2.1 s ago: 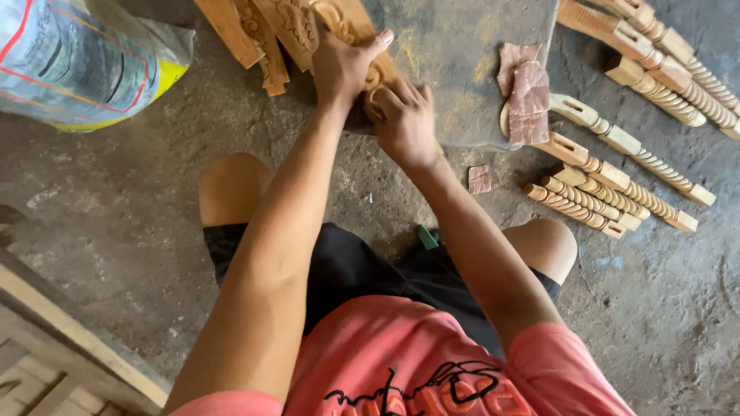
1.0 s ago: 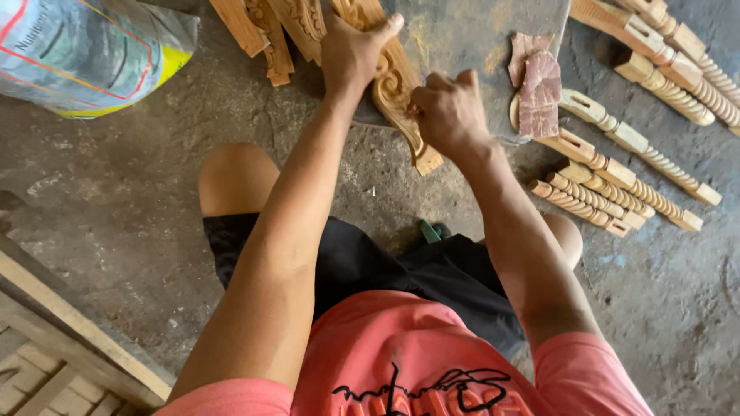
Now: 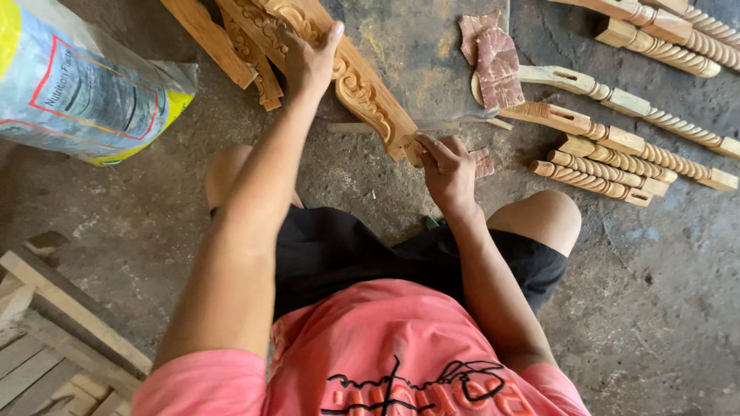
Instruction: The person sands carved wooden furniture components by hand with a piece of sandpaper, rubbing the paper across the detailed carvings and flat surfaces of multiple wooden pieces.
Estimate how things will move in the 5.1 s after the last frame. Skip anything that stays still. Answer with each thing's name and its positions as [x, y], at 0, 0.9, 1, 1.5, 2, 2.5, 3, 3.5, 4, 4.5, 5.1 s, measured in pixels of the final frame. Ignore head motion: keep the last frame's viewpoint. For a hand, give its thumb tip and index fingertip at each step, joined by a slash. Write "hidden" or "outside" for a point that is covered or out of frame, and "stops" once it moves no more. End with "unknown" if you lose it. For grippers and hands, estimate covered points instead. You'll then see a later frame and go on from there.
carved wooden rail with scroll pattern: [345, 67] [326, 75] [325, 70] [372, 63] [370, 56] [373, 53] [372, 47] [374, 45] [380, 44] [377, 40] [377, 53]
small folded piece of sandpaper: [415, 150] [474, 130] [477, 125] [440, 75] hidden hidden hidden hidden hidden hidden hidden
left hand: [337, 34]/[281, 35] [295, 98]/[301, 48] [313, 98]/[298, 50] [371, 100]/[348, 69] [373, 104]/[349, 75] [374, 100]/[351, 75] [371, 94]/[348, 70] [374, 91]/[351, 75] [358, 85]/[348, 72] [366, 90]/[345, 73] [375, 99]/[352, 80]
right hand: [421, 150]/[421, 137] [465, 143]/[479, 121] [466, 137]/[477, 117] [439, 73]/[430, 73] [402, 21]/[417, 44] [409, 28]/[412, 50] [384, 70]/[379, 76] [391, 38]/[393, 50] [363, 67]/[386, 36] [357, 49]/[385, 18] [381, 24]/[409, 7]

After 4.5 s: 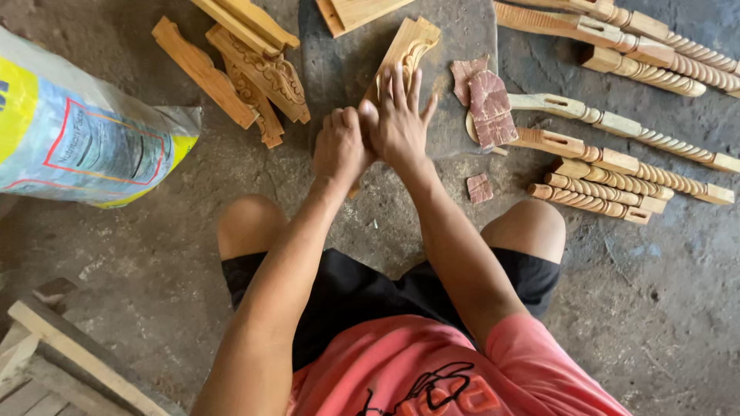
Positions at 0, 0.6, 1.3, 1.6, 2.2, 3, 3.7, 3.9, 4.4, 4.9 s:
carved wooden rail with scroll pattern: [383, 92] [384, 103] [386, 97] [382, 98] [383, 93] [425, 122] [414, 113] [426, 116] [403, 105] [354, 121]
small folded piece of sandpaper: hidden hidden hidden hidden hidden [433, 199] [464, 179] [478, 162] [484, 150] [434, 155]
left hand: [374, 135]/[353, 121] [383, 142]/[359, 127] [388, 142]/[359, 116] [385, 142]/[357, 118] [397, 133]/[358, 116] [421, 207]/[415, 213] [392, 183]/[363, 164] [427, 212]/[417, 208] [395, 146]/[436, 130] [383, 162]/[391, 120]
right hand: [364, 101]/[388, 68] [384, 74]/[410, 55] [407, 57]/[411, 56] [400, 100]/[400, 93] [406, 144]/[397, 140] [448, 194]/[444, 189] [472, 176]/[477, 168] [487, 162]/[477, 157] [472, 146]/[488, 132] [427, 154]/[424, 149]

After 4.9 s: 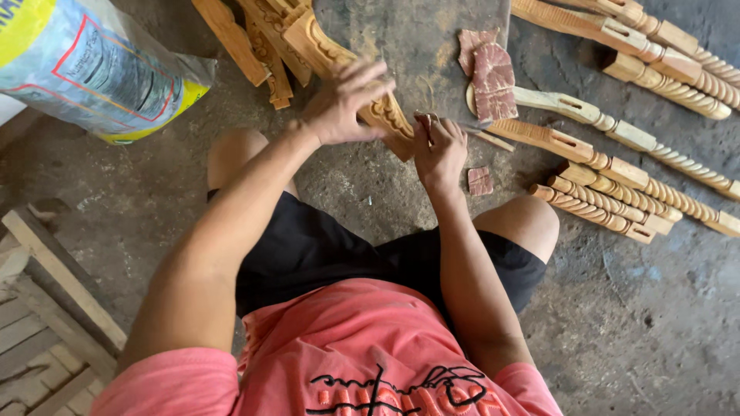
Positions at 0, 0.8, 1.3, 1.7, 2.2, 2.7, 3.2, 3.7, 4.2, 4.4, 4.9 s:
carved wooden rail with scroll pattern: [350, 83] [357, 81] [363, 90] [363, 90] [360, 85] [369, 111] [367, 112] [368, 109] [362, 93] [366, 93] [383, 123]
small folded piece of sandpaper: [425, 127] [365, 82] [366, 84] [367, 86] [368, 88] hidden hidden hidden [356, 85] [404, 151] [460, 178]
left hand: [376, 130]/[387, 86] [337, 33]/[313, 52] [338, 30]/[311, 44] [322, 30]/[294, 20] [321, 26]/[312, 22] [334, 34]/[328, 36] [333, 33]/[327, 37] [335, 35]/[333, 39] [323, 13]/[318, 22] [333, 13]/outside [364, 112]/[399, 107]
right hand: [418, 125]/[417, 120] [361, 88]/[372, 69] [378, 93]/[382, 107] [376, 78]/[381, 91] [359, 101]/[371, 71] [350, 89]/[361, 64] [339, 61]/[343, 32] [342, 69]/[338, 41] [358, 103]/[353, 84] [406, 164]/[400, 147] [453, 185]/[455, 172]

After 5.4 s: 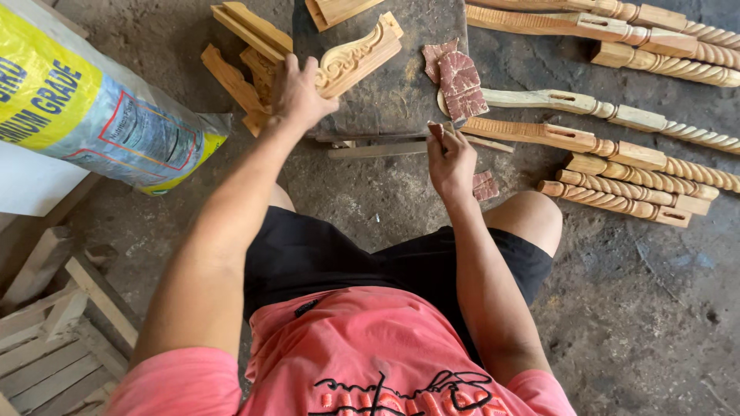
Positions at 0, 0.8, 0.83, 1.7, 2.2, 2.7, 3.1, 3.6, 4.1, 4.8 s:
carved wooden rail with scroll pattern: [324, 75] [356, 76] [358, 74] [357, 66] [365, 68] [364, 61] [365, 65] [360, 51] [356, 59] [354, 44]
small folded piece of sandpaper: [437, 133] [404, 114] [400, 104] hidden hidden hidden hidden [355, 76] hidden hidden
left hand: [332, 109]/[314, 73] [361, 119]/[336, 100] [361, 120]/[336, 99] [353, 117]/[332, 106] [364, 114]/[338, 104] [362, 116]/[338, 103] [362, 111]/[338, 98] [352, 104]/[331, 94] [355, 111]/[332, 99] [351, 102]/[321, 85]
right hand: [434, 135]/[432, 122] [397, 111]/[400, 128] [393, 99]/[399, 118] [376, 65]/[391, 79] [359, 63]/[373, 77] [379, 57]/[390, 82] [388, 51]/[399, 76] [356, 74]/[364, 71] [380, 45]/[390, 69] [337, 66]/[351, 80]

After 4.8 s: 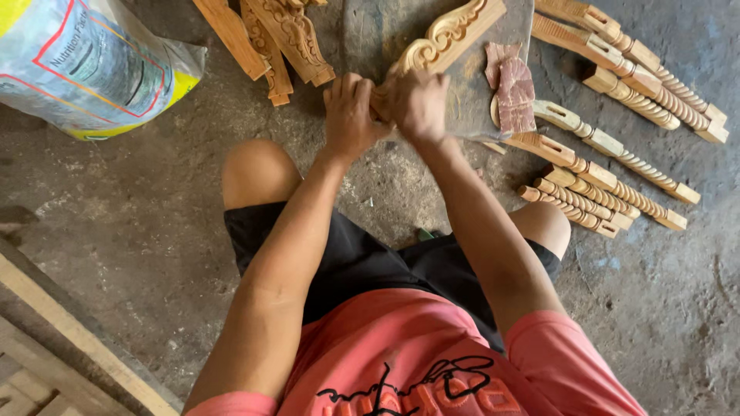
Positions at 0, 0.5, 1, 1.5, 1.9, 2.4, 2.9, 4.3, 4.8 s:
carved wooden rail with scroll pattern: [425, 60] [426, 71] [429, 74] [430, 64] [432, 68] [429, 67] [430, 69] [420, 77] [431, 62]
left hand: [398, 120]/[374, 93] [396, 132]/[375, 104] [397, 132]/[377, 108] [394, 121]/[377, 107] [399, 122]/[377, 108] [398, 120]/[375, 104] [390, 119]/[372, 86] [393, 128]/[376, 103] [392, 123]/[379, 100]
right hand: [397, 77]/[402, 93] [400, 79]/[403, 90] [411, 72]/[416, 82] [394, 90]/[396, 89] [404, 92]/[405, 98] [395, 101]/[400, 110] [389, 106]/[392, 110] [429, 76]/[439, 84] [433, 67]/[436, 73]

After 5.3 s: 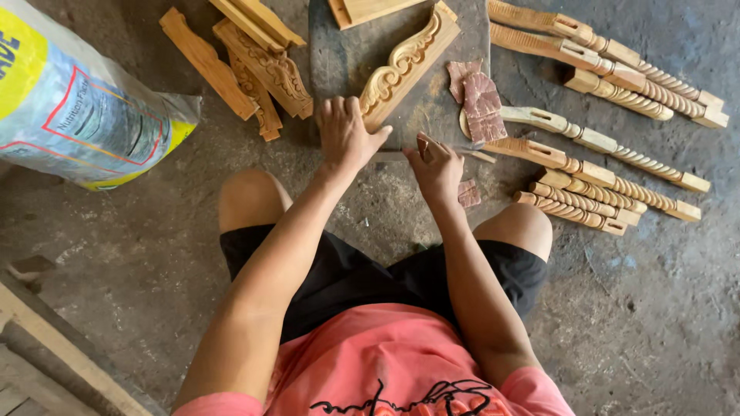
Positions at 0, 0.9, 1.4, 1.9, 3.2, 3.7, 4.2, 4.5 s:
carved wooden rail with scroll pattern: [391, 79] [391, 102] [389, 90] [388, 98] [391, 90] [394, 96] [390, 92] [389, 92]
small folded piece of sandpaper: [423, 146] hidden hidden [391, 79] hidden hidden [389, 78] [386, 78]
left hand: [387, 128]/[356, 105] [385, 136]/[350, 84] [392, 130]/[349, 78] [387, 128]/[349, 78] [390, 114]/[351, 65] [385, 128]/[349, 76] stops
right hand: [409, 146]/[420, 133] [409, 63]/[420, 71] [394, 67]/[401, 66] [387, 89]/[390, 94] [400, 83]/[402, 95] [419, 59]/[422, 69] [398, 80]/[398, 84] [394, 76]/[397, 80]

